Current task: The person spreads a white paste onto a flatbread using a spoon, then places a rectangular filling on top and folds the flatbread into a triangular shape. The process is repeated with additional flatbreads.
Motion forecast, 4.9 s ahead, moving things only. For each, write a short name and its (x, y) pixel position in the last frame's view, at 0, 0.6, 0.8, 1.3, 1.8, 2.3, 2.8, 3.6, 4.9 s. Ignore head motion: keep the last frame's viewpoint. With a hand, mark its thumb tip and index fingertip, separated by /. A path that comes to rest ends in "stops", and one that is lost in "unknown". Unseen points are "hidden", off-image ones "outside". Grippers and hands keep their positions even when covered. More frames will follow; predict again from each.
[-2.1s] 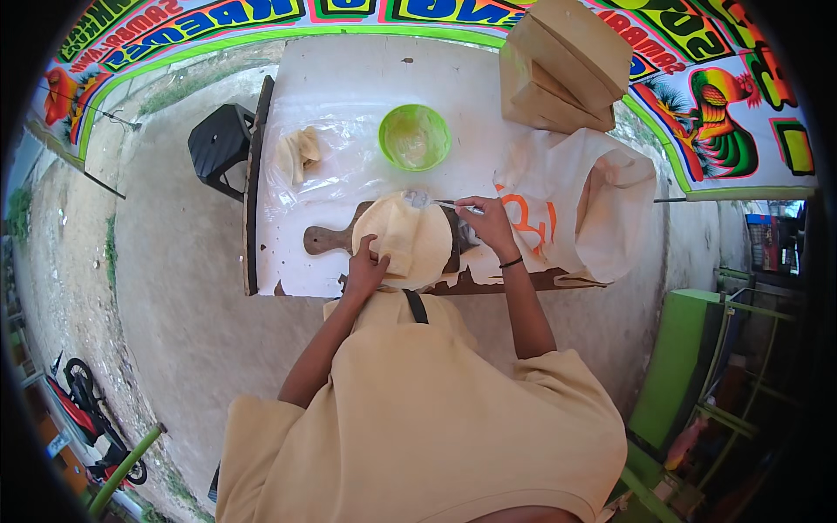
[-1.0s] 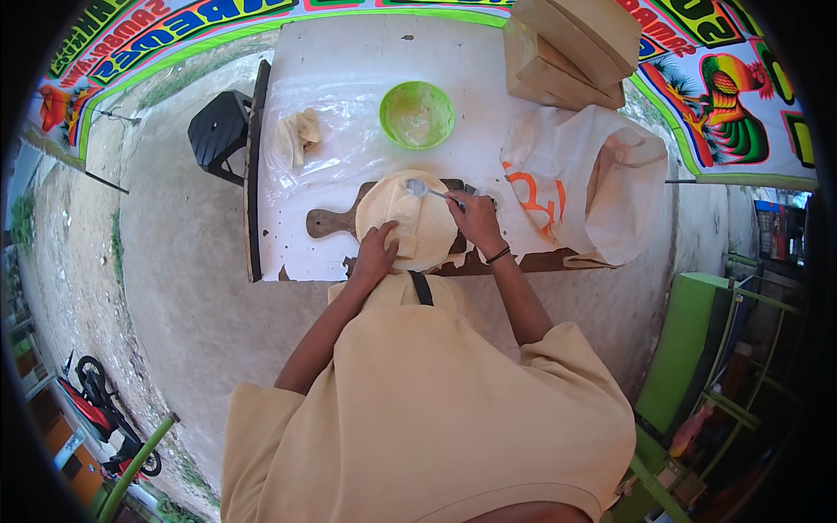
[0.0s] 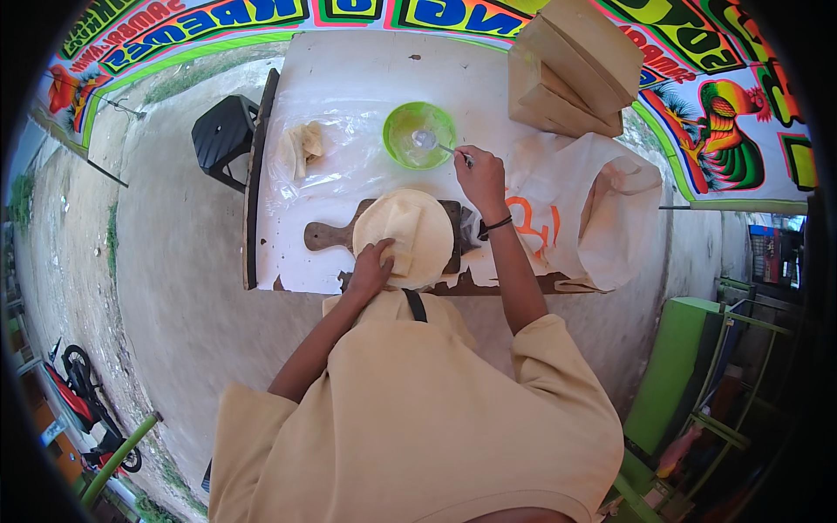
metal spoon: (439, 146) (434, 145) (435, 145) (434, 198) (422, 198) (439, 147) (429, 147) (438, 187) (421, 203)
right hand: (458, 154)/(458, 153) (448, 146)/(446, 147) (447, 147)/(448, 147) (453, 197)/(451, 192) (437, 196)/(436, 193) (455, 158)/(453, 158) (439, 152)/(437, 153) (456, 191)/(454, 188) (437, 199)/(434, 199)

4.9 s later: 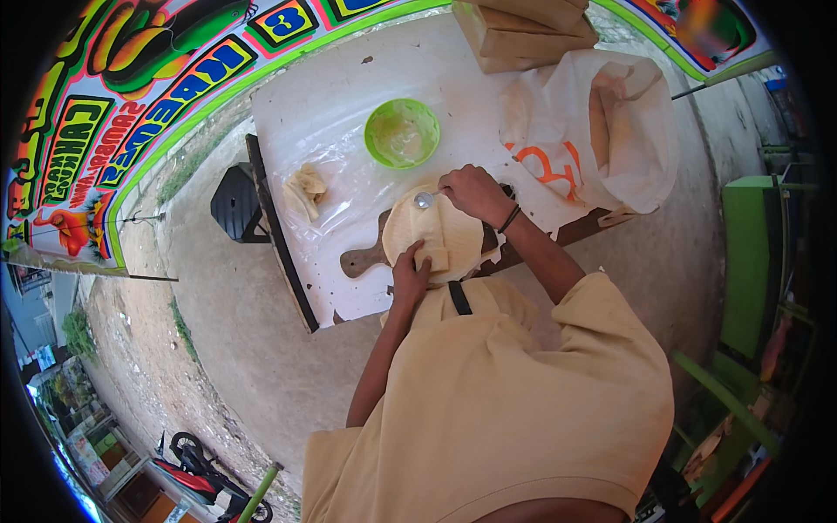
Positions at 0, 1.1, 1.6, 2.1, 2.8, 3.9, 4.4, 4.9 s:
metal spoon: (433, 196) (413, 145) (421, 142) (441, 190) (430, 190) (420, 130) (416, 145) (436, 187)
right hand: (445, 186)/(443, 186) (428, 140)/(428, 145) (435, 145)/(435, 143) (454, 186)/(452, 182) (443, 182)/(441, 184) (433, 127)/(434, 129) (431, 139)/(429, 144) (445, 175)/(445, 173)

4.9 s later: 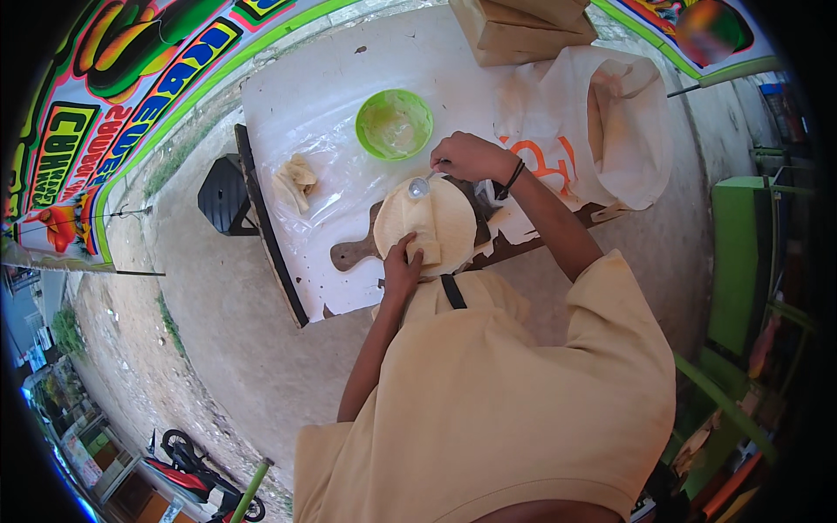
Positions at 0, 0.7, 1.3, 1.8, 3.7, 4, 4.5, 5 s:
metal spoon: (428, 179) (438, 188) (449, 195) (458, 189) (413, 134) stops
left hand: (421, 252)/(413, 234) (395, 243)/(388, 218) (393, 244)/(387, 221) (394, 245)/(388, 223) (425, 242)/(423, 218) (426, 239)/(425, 215) (418, 240)/(413, 215) (404, 265)/(376, 255)
right hand: (438, 167)/(437, 166) (447, 178)/(445, 177) (459, 179)/(456, 178) (474, 175)/(471, 173) (442, 236)/(433, 218) (441, 232)/(431, 214) (444, 216)/(442, 201) (435, 209)/(440, 191)

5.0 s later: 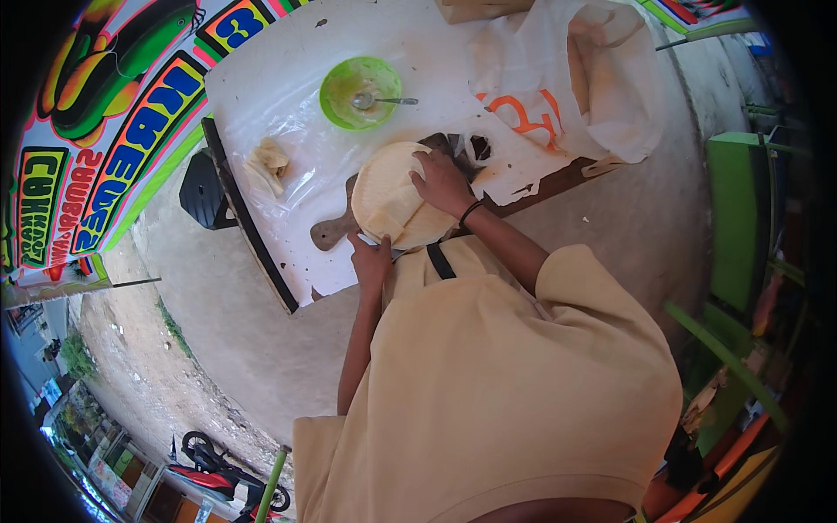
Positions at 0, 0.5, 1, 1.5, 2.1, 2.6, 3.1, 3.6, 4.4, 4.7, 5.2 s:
folded filled flatbread: (396, 209) (399, 205) (404, 195) (402, 191) (401, 193) (401, 196) (401, 196) (398, 190) (395, 189) (394, 188) (394, 195)
left hand: (389, 238)/(360, 231) (390, 230)/(368, 230) (377, 192)/(366, 181) (404, 227)/(397, 204) (413, 239)/(407, 222) (407, 233)/(406, 223) (408, 234)/(406, 226) (404, 223)/(398, 221) (401, 219)/(399, 212) (403, 223)/(400, 213) (400, 218)/(384, 196)
right hand: (415, 177)/(418, 157) (408, 185)/(408, 169) (423, 182)/(426, 173) (421, 200)/(431, 183) (427, 212)/(438, 197) (424, 204)/(417, 188) (435, 211)/(425, 204) (425, 204)/(431, 197) (428, 210)/(414, 200) (426, 214)/(411, 202) (404, 214)/(395, 185)

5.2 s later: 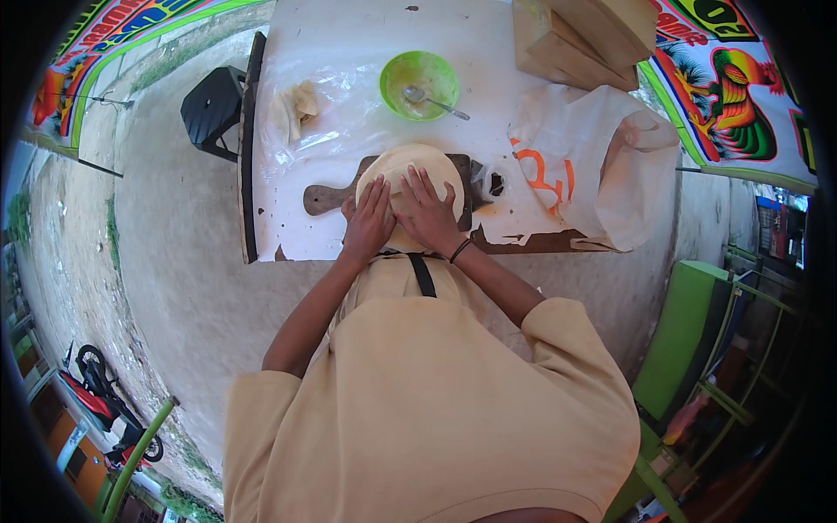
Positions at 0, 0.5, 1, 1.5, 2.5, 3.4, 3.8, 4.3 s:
left hand: (394, 214)/(389, 187) (395, 213)/(392, 189) (393, 200)/(390, 178) (396, 227)/(396, 200) (392, 218)/(397, 206) (391, 225)/(394, 183) (400, 211)/(392, 173) (384, 200)/(371, 170)
right hand: (400, 212)/(405, 182) (410, 212)/(410, 184) (407, 203)/(410, 175) (412, 213)/(411, 181) (420, 206)/(424, 204) (413, 217)/(403, 190) (429, 189)/(418, 183) (425, 201)/(428, 189)

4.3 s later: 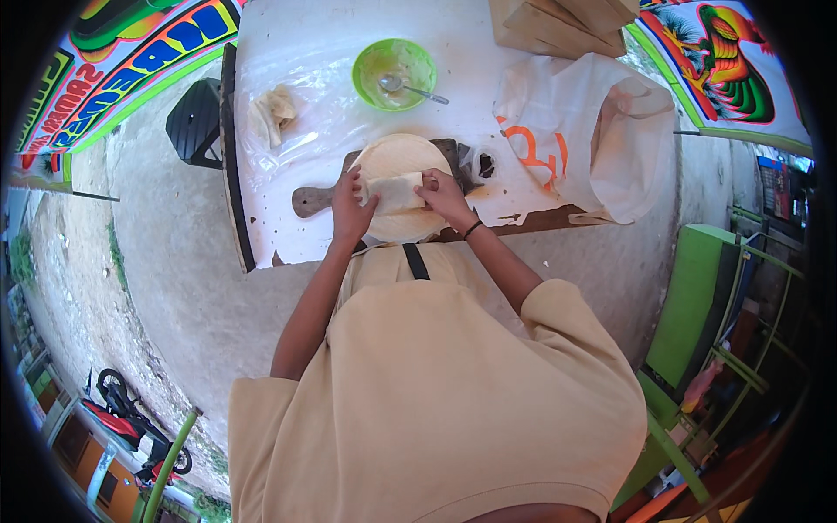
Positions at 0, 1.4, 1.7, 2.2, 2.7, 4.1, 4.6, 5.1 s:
metal spoon: (411, 89) (411, 89) (411, 89) (411, 89) (411, 89) (411, 72) (428, 120) (406, 170)
left hand: (373, 194)/(357, 165) (376, 204)/(373, 173) (379, 198)/(378, 174) (385, 216)/(382, 194) (372, 197)/(368, 189) (384, 195)/(375, 198) (381, 191)/(371, 201) (379, 196)/(368, 204)
right hand: (415, 190)/(418, 177) (411, 204)/(410, 174) (417, 199)/(413, 184) (417, 208)/(417, 190) (405, 197)/(403, 183) (424, 68)/(426, 73) (471, 120)/(458, 126) (427, 160)/(429, 166)

